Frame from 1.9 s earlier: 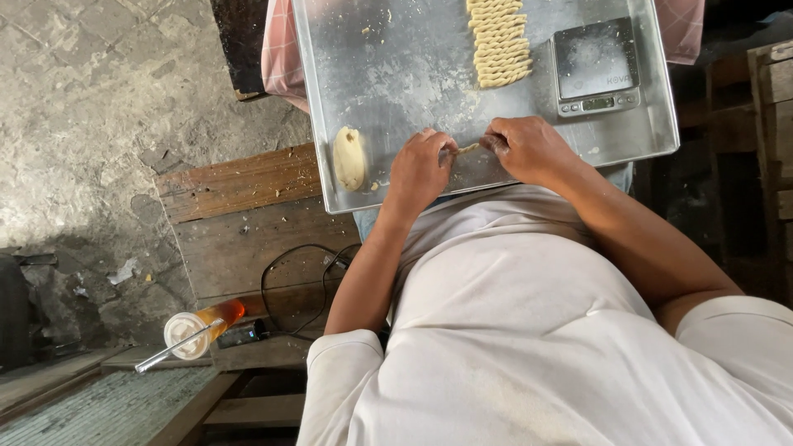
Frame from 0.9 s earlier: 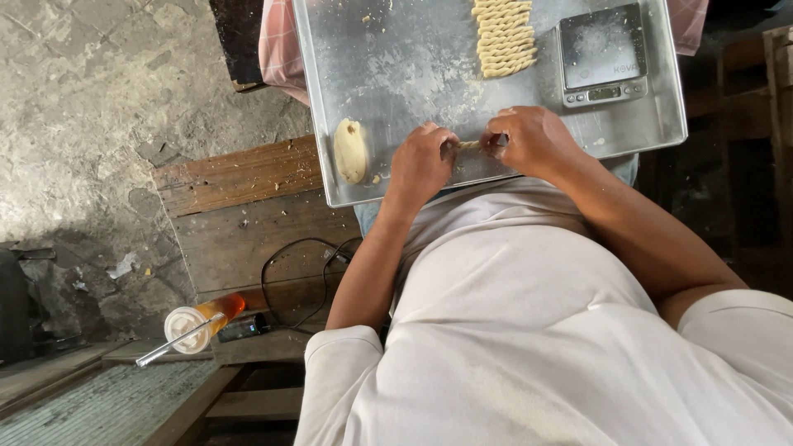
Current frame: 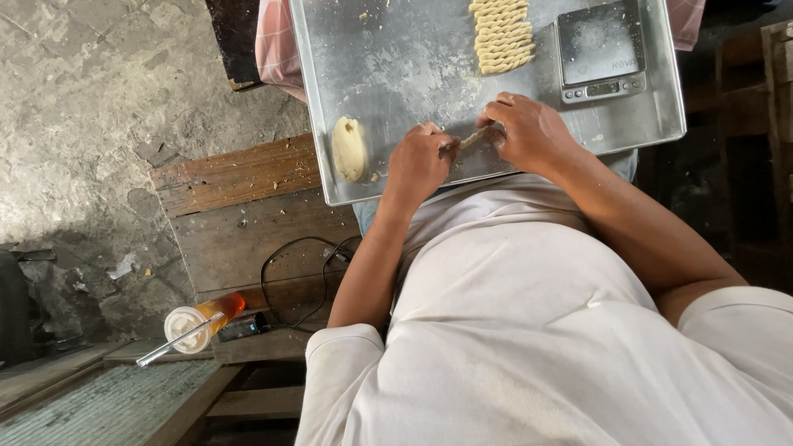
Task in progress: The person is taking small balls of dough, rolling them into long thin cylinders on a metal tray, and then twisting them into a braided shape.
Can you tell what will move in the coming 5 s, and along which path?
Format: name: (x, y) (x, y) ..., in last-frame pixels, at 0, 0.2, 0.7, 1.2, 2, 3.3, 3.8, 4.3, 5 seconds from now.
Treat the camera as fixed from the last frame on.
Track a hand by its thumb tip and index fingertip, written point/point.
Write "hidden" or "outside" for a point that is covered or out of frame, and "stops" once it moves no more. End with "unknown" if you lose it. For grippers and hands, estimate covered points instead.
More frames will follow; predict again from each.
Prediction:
twisted dough strand: (471, 139) (468, 139) (466, 137) (467, 139) (465, 140) outside outside outside outside
left hand: (457, 148)/(454, 148) (453, 146)/(454, 143) (446, 142)/(450, 137) (448, 150)/(450, 146) (449, 146)/(447, 150) outside outside outside (380, 148)/(342, 112)

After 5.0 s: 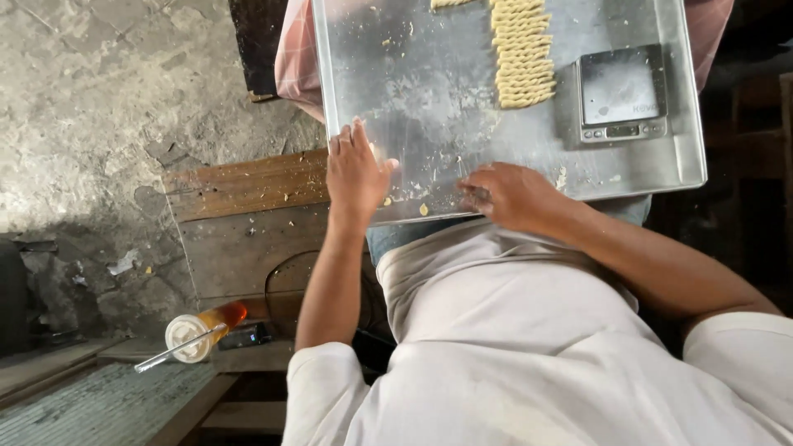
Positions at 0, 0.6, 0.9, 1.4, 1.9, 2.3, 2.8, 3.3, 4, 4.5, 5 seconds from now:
large oval dough lump: (374, 155) (379, 163) (374, 162) (373, 164) (368, 156) (365, 176) (365, 176) (365, 176) (365, 176) (370, 155) (373, 164)
small dough piece: hidden hidden hidden hidden (428, 129) (465, 158) (476, 152) (471, 149) (479, 149) (626, 88) (625, 98)
left hand: (393, 161)/(358, 123) (383, 173)/(371, 132) (385, 171)/(372, 130) (382, 172)/(361, 125) (370, 155)/(363, 127) (470, 174)/(466, 157) (471, 158)/(474, 152) (469, 158)/(469, 145) (443, 147)/(442, 143) (368, 161)/(371, 152) (370, 164)/(369, 135)
right hand: (465, 206)/(469, 194) (442, 188)/(442, 173) (392, 162)/(389, 151) (381, 160)/(388, 151) (434, 129)/(427, 126) (470, 161)/(470, 153) (479, 150)/(480, 147) (474, 153)/(469, 144) (481, 147)/(476, 148) (639, 93)/(626, 87) (691, 97)/(680, 78)

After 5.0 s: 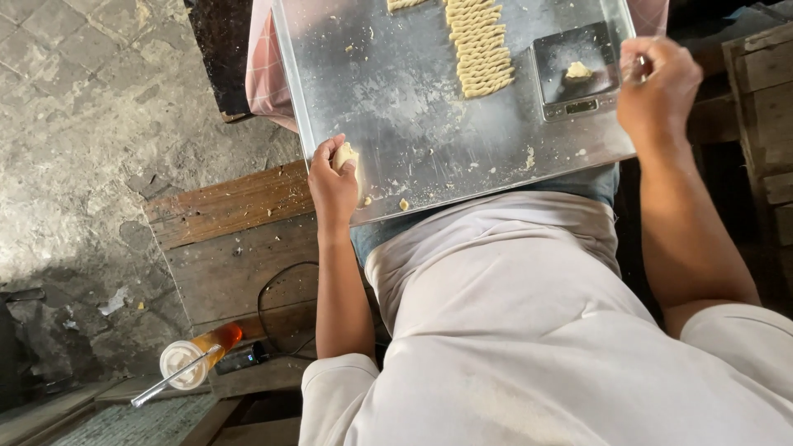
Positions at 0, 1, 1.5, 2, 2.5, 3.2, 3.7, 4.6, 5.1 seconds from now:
left hand: (345, 165)/(341, 137) (342, 168)/(351, 144) (428, 159)/(433, 149) (404, 160)/(423, 144) (391, 160)/(394, 142) (365, 141)/(372, 156) (305, 151)/(289, 126) (372, 151)/(366, 133) (371, 149)/(364, 132)
right hand: (636, 62)/(622, 46) (599, 68)/(601, 60) (597, 68)/(599, 61) (600, 68)/(601, 60) (599, 70)/(602, 62) (597, 72)/(598, 64) (588, 77)/(589, 60) (430, 131)/(427, 127) (356, 101)/(354, 46)

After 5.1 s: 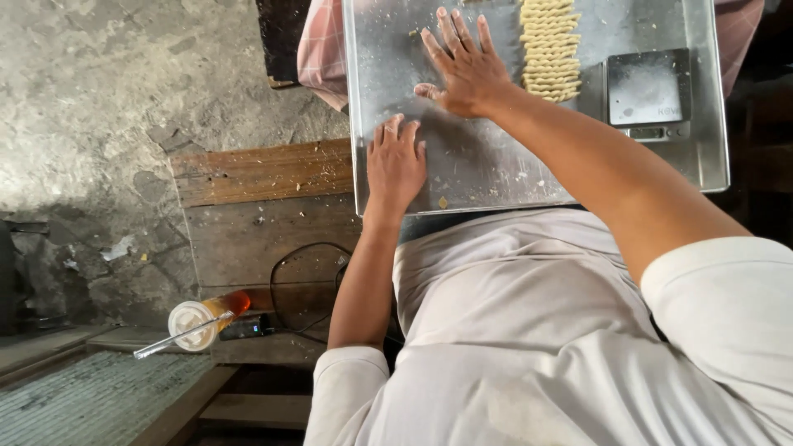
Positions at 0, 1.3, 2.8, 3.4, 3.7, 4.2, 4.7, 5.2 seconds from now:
small dough piece: hidden hidden hidden hidden hidden hidden (453, 107) (462, 125)
right hand: (416, 89)/(423, 33) (428, 148)/(430, 91) (423, 142)/(420, 89) (432, 171)/(424, 124) (423, 128)/(419, 75) (423, 129)/(418, 77) (445, 130)/(447, 78) (462, 179)/(467, 117)

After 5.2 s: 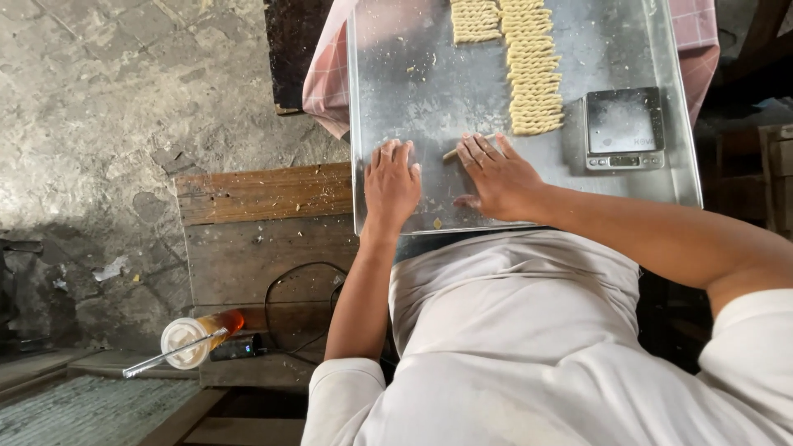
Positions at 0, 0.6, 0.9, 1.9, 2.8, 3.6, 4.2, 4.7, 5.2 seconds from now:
small dough piece: (454, 154) hidden hidden hidden (450, 108) (460, 131) (467, 149) (467, 149) (472, 165)
left hand: (415, 166)/(409, 144) (414, 167)/(408, 143) (413, 166)/(405, 143) (413, 168)/(407, 144) (443, 146)/(438, 111) (451, 169)/(449, 132) (456, 189)/(458, 154) (460, 184)/(456, 151) (459, 200)/(455, 167)
right hand: (454, 203)/(459, 146) (432, 183)/(436, 136) (418, 137)/(419, 93) (424, 157)/(426, 108) (463, 116)/(457, 86) (461, 159)/(456, 123) (474, 194)/(470, 152) (475, 195)/(475, 150) (487, 202)/(486, 167)

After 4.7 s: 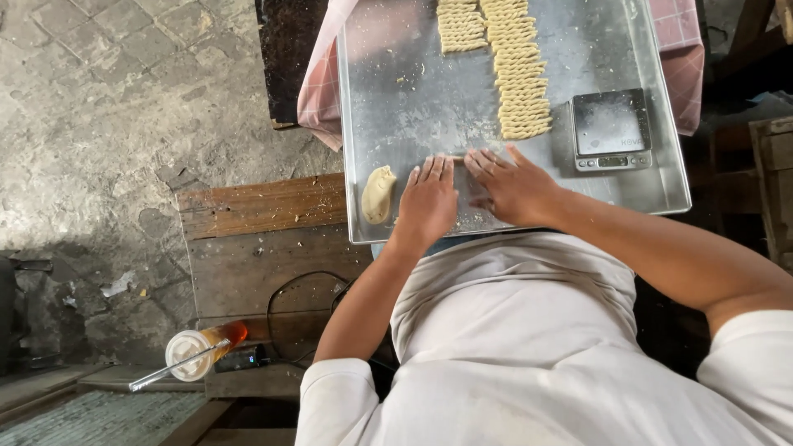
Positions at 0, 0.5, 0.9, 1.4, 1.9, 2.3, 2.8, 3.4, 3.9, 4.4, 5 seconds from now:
small dough piece: (458, 159) (464, 174) (459, 178) (464, 176) (469, 175) (477, 176) (472, 180) (466, 186) (474, 189) (481, 186) (490, 182)
left hand: (453, 193)/(448, 161) (452, 208)/(448, 177) (457, 206)/(452, 180) (461, 202)/(453, 175) (467, 201)/(454, 176) (471, 201)/(456, 176) (453, 211)/(449, 168) (463, 211)/(459, 187) (471, 218)/(466, 191) (479, 213)/(477, 184) (483, 210)/(473, 185)
right hand: (468, 203)/(466, 160) (480, 210)/(477, 175) (463, 213)/(463, 179) (465, 203)/(472, 170) (478, 203)/(483, 169) (485, 200)/(493, 167) (461, 204)/(463, 173) (467, 210)/(472, 180) (475, 218)/(480, 189) (482, 211)/(488, 181) (495, 204)/(504, 177)

